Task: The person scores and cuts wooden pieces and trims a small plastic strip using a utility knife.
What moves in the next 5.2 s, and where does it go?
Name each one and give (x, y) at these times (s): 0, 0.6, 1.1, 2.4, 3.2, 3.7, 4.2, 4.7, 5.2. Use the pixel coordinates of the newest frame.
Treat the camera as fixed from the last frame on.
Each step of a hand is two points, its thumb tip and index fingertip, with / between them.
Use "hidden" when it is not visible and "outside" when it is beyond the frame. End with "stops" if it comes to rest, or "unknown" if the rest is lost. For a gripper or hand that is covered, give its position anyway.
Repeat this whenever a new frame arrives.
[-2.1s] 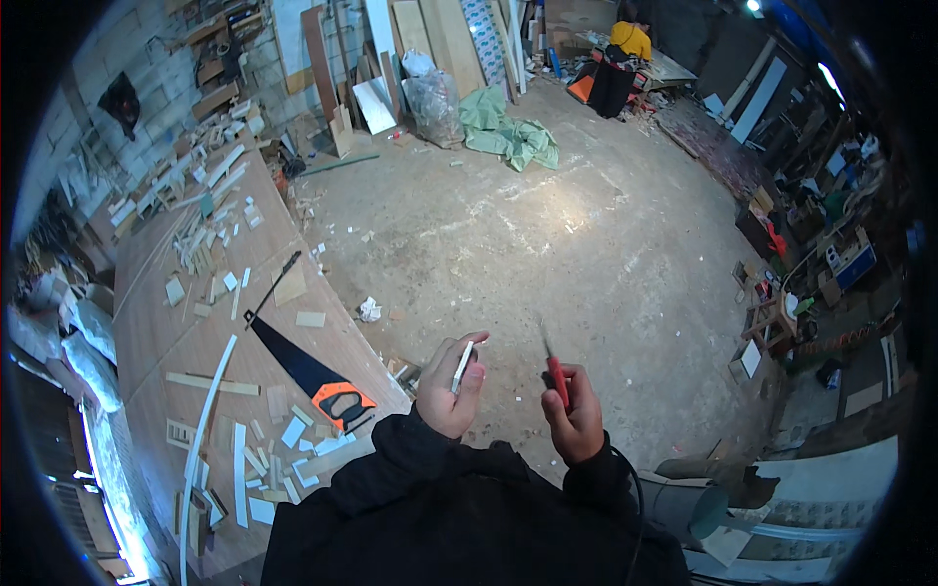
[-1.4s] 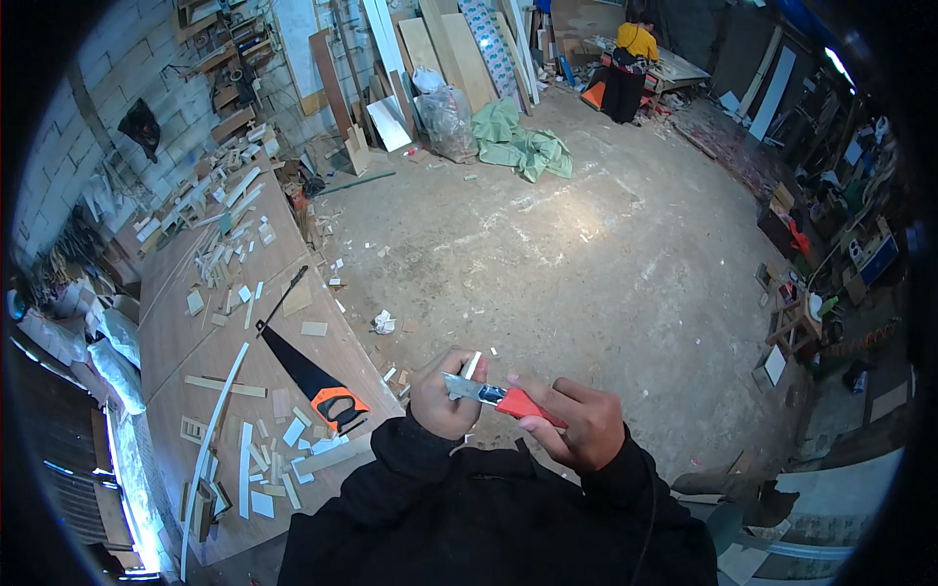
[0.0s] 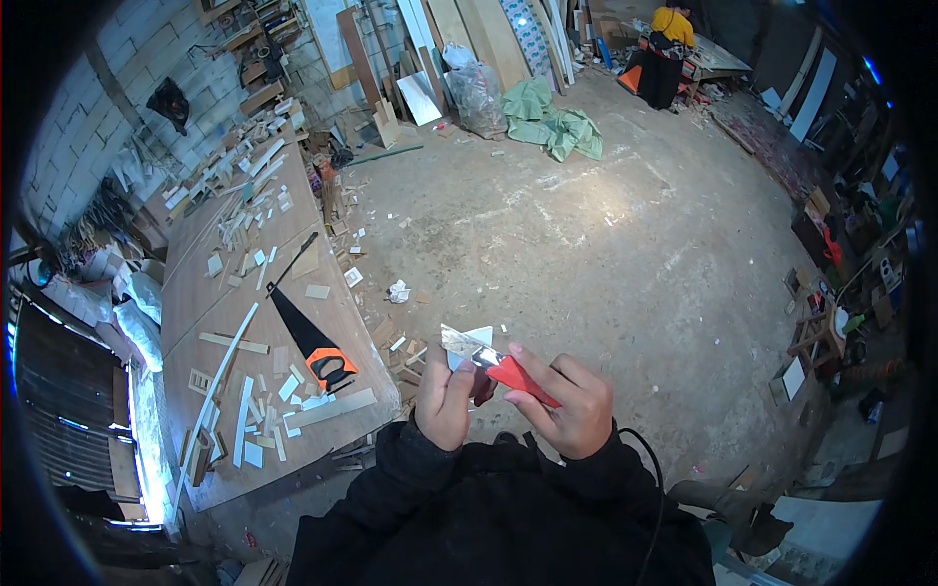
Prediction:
red utility knife: (503, 368) (499, 375) (464, 373) (315, 368) (337, 386) (522, 323) (541, 348) (536, 371) (510, 374)
small white rectangular piece: (469, 349) (467, 342) (436, 338) (296, 345) (313, 349) (362, 337) (420, 345) (437, 340) (435, 341)
left hand: (466, 360)/(470, 352) (460, 359)/(465, 351) (431, 352)/(435, 335) (305, 333)/(299, 330) (326, 334)/(319, 329) (384, 324)/(379, 336) (427, 334)/(440, 336) (469, 343)/(484, 323) (471, 346)/(486, 337)
right hand: (512, 399)/(521, 348) (508, 402)/(514, 352) (478, 402)/(483, 351) (320, 388)/(319, 349) (342, 405)/(343, 368) (514, 342)/(530, 312) (540, 366)/(543, 338) (540, 390)/(537, 360) (534, 381)/(494, 385)

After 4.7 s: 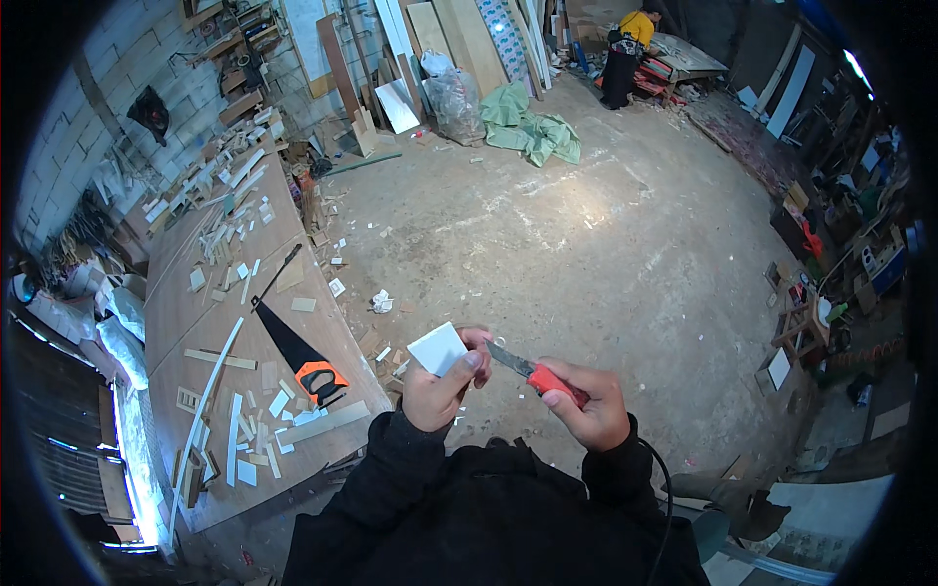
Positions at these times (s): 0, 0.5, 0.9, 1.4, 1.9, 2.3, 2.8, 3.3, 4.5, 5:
red utility knife: (538, 377) (512, 381) (549, 356) (531, 353) (499, 369) (512, 383) (512, 387) (516, 392) (580, 335) (495, 377)
small white rectangular piece: (440, 352) (438, 353) (441, 335) (467, 345) (469, 341) (468, 351) (464, 360) (454, 367) (422, 368) (420, 362)
left hand: (473, 354)/(485, 333) (475, 356)/(488, 346) (470, 332)/(478, 313) (430, 331)/(487, 321) (427, 352)/(484, 333) (452, 372)/(473, 340) (460, 394)/(466, 355) (441, 396)/(461, 359) (388, 383)/(448, 370) (379, 375)/(438, 365)
right hand: (544, 395)/(538, 366) (537, 386)/(496, 392) (572, 355)/(520, 363) (538, 371)/(533, 343) (507, 394)/(517, 357) (526, 409)/(530, 369) (525, 415)/(528, 374) (531, 419)/(527, 377) (582, 351)/(577, 331) (509, 402)/(504, 371)

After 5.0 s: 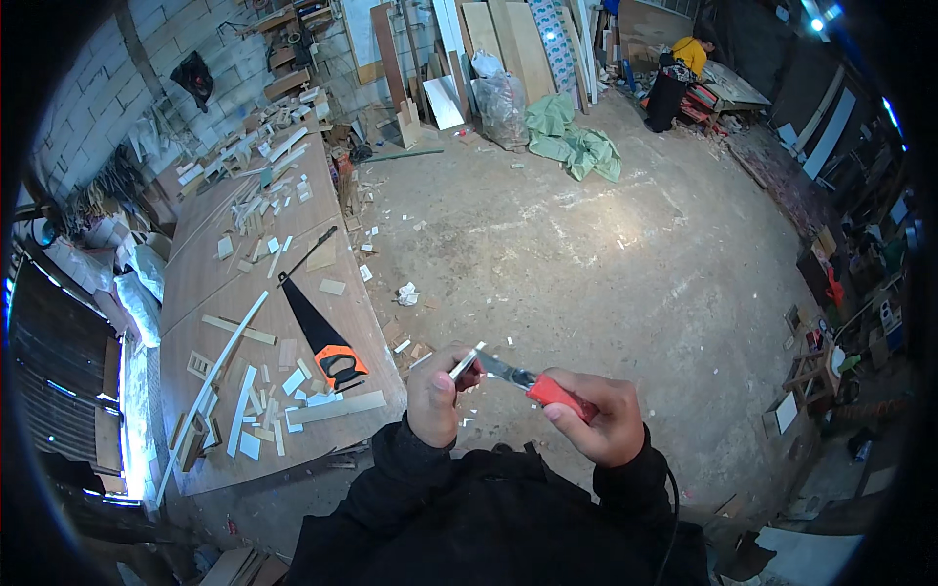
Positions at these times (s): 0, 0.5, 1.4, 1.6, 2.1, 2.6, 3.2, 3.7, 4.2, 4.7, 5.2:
red utility knife: (536, 385) (513, 409) (515, 343) (448, 352) (327, 369) (337, 357) (412, 324) (338, 344) (329, 355) (341, 340) (407, 337)
small white rectangular piece: (465, 362) (456, 382) (366, 368) (349, 362) (308, 352) (309, 342) (306, 325) (310, 322) (295, 331) (303, 321) (299, 335)
left hand: (425, 370)/(478, 367) (442, 406)/(462, 376) (314, 349)/(386, 371) (302, 335)/(363, 367) (262, 358)/(319, 355) (270, 347)/(321, 335) (269, 295)/(314, 333) (264, 319)/(324, 326) (253, 334)/(311, 322) (271, 326)/(314, 318) (257, 309)/(311, 343)
right hand: (547, 412)/(545, 381) (529, 437)/(528, 402) (518, 362)/(515, 346) (448, 367)/(448, 353) (326, 388)/(347, 366) (334, 379)/(356, 360) (403, 335)/(416, 328) (330, 360)/(358, 344) (321, 372)/(350, 354) (344, 347)/(368, 333) (400, 346)/(413, 337)

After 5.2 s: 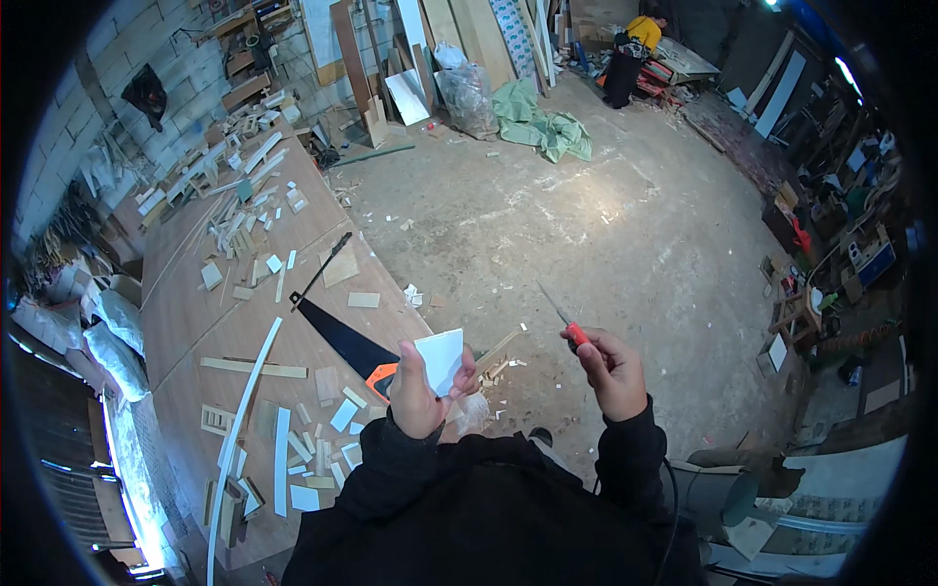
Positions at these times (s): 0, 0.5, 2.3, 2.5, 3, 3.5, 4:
red utility knife: (575, 333) (565, 343) (602, 380) (590, 378) (534, 384) (592, 403) (559, 372)
small white rectangular piece: (441, 360) (494, 384) (458, 498) (433, 486) (387, 431) (378, 451) (378, 451)
long wooden strip with one white face: (355, 453) (355, 453) (355, 453) (355, 453) (355, 453) (410, 412) (383, 390)
left hand: (390, 341)/(468, 365) (465, 347)/(524, 380) (459, 517)/(458, 517) (431, 505)/(432, 502) (400, 443)/(383, 432) (449, 419)/(444, 403) (408, 364)/(401, 348)
right hand: (578, 343)/(572, 333) (545, 375)/(543, 337) (600, 403)/(599, 403) (585, 401)/(584, 400) (524, 404)/(525, 403) (573, 416)/(573, 416) (553, 387)/(545, 375)

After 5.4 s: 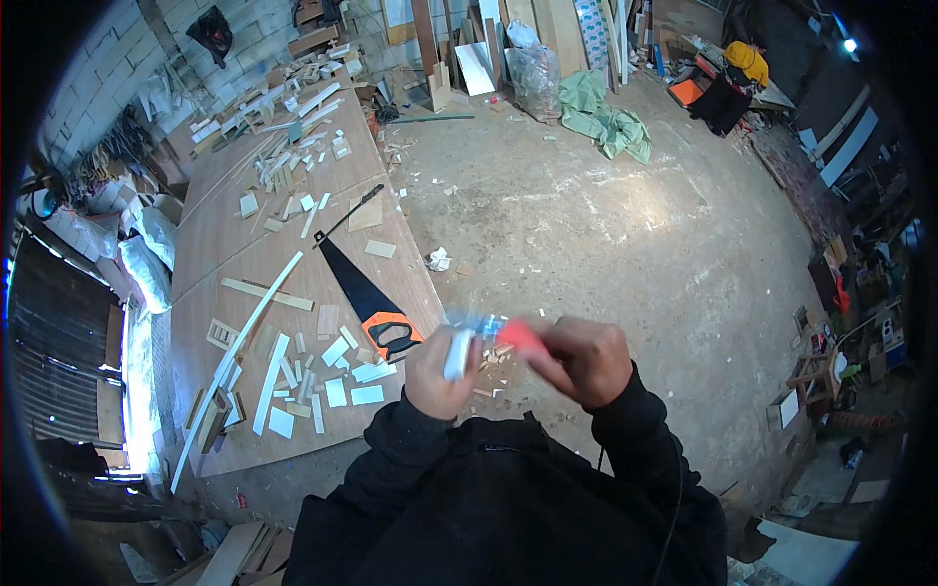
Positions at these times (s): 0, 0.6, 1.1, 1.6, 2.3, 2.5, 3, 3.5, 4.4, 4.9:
red utility knife: (507, 333) (572, 334) (574, 321) (601, 342) (690, 358) (689, 358) (718, 377) (706, 383) (679, 411) (682, 384)
long wooden strip with one white face: (459, 359) (455, 365) (463, 371) (560, 392) (668, 419) (691, 424) (679, 382) (657, 390) (666, 404) (663, 384)
left hand: (482, 354)/(473, 346) (474, 330)/(476, 347) (461, 296)/(475, 294) (538, 274)/(550, 340) (634, 317)/(624, 395) (651, 327)/(650, 386) (656, 360)/(657, 350) (635, 373)/(624, 344) (636, 385)/(635, 382) (632, 372)/(629, 367)
right hand: (530, 351)/(533, 320) (580, 355)/(576, 327) (575, 348)/(568, 316) (606, 372)/(621, 322) (689, 374)/(711, 333) (689, 379)/(709, 342) (725, 395)/(719, 358) (717, 401)/(699, 369) (688, 428)/(694, 395) (688, 405)/(695, 373)

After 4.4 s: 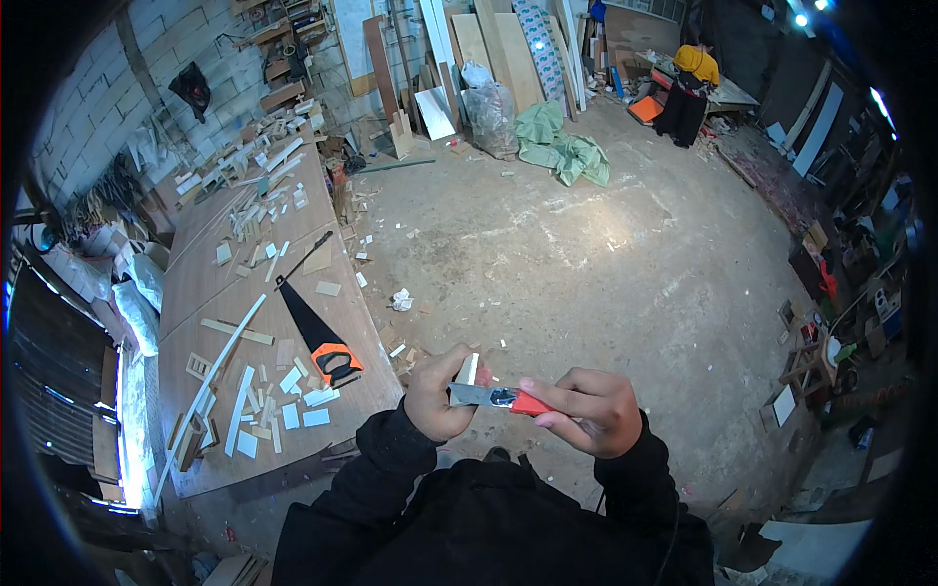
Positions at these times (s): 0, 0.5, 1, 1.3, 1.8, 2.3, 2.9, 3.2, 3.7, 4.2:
red utility knife: (517, 400) (519, 372) (598, 334) (545, 372) (554, 366) (450, 352) (452, 396) (461, 388) (549, 440) (551, 458)
long wooden strip with one white face: (465, 384) (466, 366) (464, 357) (458, 352) (365, 382) (340, 413) (376, 429) (379, 419) (385, 409) (387, 407)
left hand: (480, 378)/(477, 375) (480, 366)/(473, 361) (492, 359)/(486, 370) (479, 348)/(478, 356) (367, 323)/(368, 351) (370, 393)/(381, 399) (416, 432)/(412, 409) (409, 414)/(406, 395) (415, 402)/(413, 393) (412, 399)/(406, 385)
right hand: (539, 421)/(530, 382) (537, 396)/(529, 359) (603, 351)/(605, 316) (562, 395)/(556, 352) (556, 380)/(555, 347) (425, 384)/(425, 351) (441, 406)/(451, 419) (452, 397)/(458, 401) (535, 446)/(536, 444) (539, 465)/(540, 461)

